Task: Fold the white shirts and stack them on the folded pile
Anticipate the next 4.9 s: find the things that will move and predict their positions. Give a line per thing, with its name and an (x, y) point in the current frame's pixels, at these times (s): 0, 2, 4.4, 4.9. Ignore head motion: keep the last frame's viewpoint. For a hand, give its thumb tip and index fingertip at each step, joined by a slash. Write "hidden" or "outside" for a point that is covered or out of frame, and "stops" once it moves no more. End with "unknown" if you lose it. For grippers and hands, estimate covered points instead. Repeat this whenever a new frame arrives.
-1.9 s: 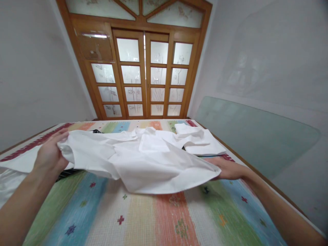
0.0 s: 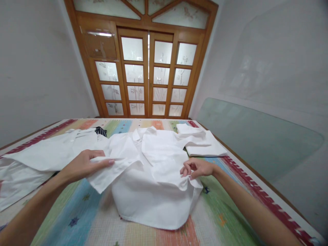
white button-up shirt: (151, 167) (146, 166) (142, 177) (140, 179)
left hand: (114, 161)/(106, 167) (121, 136)/(119, 137) (71, 202)/(72, 194) (42, 214)/(62, 196)
right hand: (190, 180)/(191, 174) (161, 146)/(167, 141) (192, 215)/(182, 212) (217, 215)/(209, 222)

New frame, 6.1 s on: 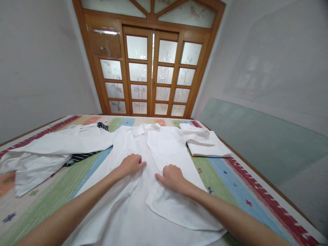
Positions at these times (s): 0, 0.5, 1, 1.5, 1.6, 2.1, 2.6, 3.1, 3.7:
left hand: (144, 163)/(139, 167) (153, 145)/(150, 141) (154, 149)/(154, 144) (150, 149)/(153, 144) (149, 148)/(152, 144) (151, 143)/(152, 137) (149, 143)/(152, 139) (150, 145)/(153, 142) outside/(183, 232)
right hand: (158, 174)/(165, 176) (160, 186)/(163, 190) (158, 237)/(164, 219) (167, 231)/(169, 222) (171, 241)/(174, 234) (178, 239)/(179, 239) (199, 197)/(193, 194) (214, 200)/(214, 204) (221, 231)/(222, 216)

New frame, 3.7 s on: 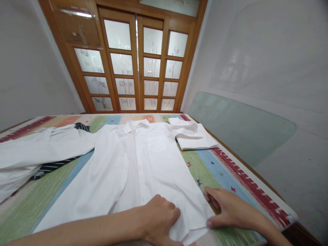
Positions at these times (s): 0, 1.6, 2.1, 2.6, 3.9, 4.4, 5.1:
left hand: outside/(173, 231) (140, 179)/(140, 166) (139, 195)/(141, 177) (138, 216)/(139, 188) (138, 185)/(140, 169) (124, 165)/(127, 158) (71, 148)/(67, 142)
right hand: (209, 223)/(210, 208) (214, 215)/(201, 208) (210, 223)/(197, 216) (210, 233)/(206, 239) (183, 198)/(184, 176) (157, 179)/(154, 169) (132, 138)/(129, 134)

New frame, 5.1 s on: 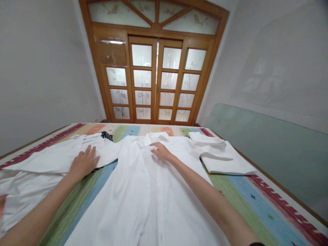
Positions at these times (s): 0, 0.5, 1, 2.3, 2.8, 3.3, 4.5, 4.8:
left hand: (97, 157)/(95, 150) (98, 153)/(90, 156) unknown
right hand: (152, 151)/(149, 147) (150, 145)/(148, 143) (157, 136)/(154, 136) (146, 161)/(147, 160) (141, 153)/(147, 153) (142, 153)/(147, 150) (152, 146)/(151, 143) (153, 146)/(152, 137)

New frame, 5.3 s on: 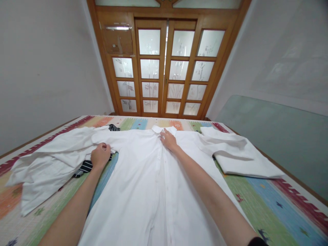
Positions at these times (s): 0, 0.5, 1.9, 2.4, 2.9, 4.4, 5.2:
white button-up shirt: (162, 178) (164, 183) (164, 190) (164, 190) (166, 195) (168, 190) (170, 192)
left hand: (108, 146)/(107, 148) (110, 148)/(108, 148) (119, 177)/(108, 178) (116, 174)/(110, 174) (117, 170)/(116, 166) (163, 170)/(163, 174) (167, 169)/(167, 172)
right hand: (162, 139)/(160, 135) (163, 165)/(156, 162) unknown

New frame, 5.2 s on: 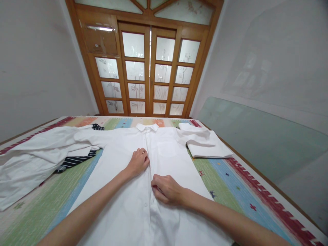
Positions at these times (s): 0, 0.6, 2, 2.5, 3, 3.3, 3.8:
white button-up shirt: (149, 175) (149, 176) (150, 178) (149, 172) (148, 164) (148, 162) (148, 159)
left hand: (147, 159)/(148, 161) (145, 175)/(144, 173) (149, 178)/(148, 183) (145, 146)/(144, 151) (144, 135)/(145, 135) (143, 133)/(146, 131) (144, 130)/(146, 129)
right hand: (155, 189)/(153, 190) (146, 225)/(149, 207) (153, 240)/outside outside (144, 204)/(139, 204) (147, 140)/(146, 141) (148, 131)/(150, 130)

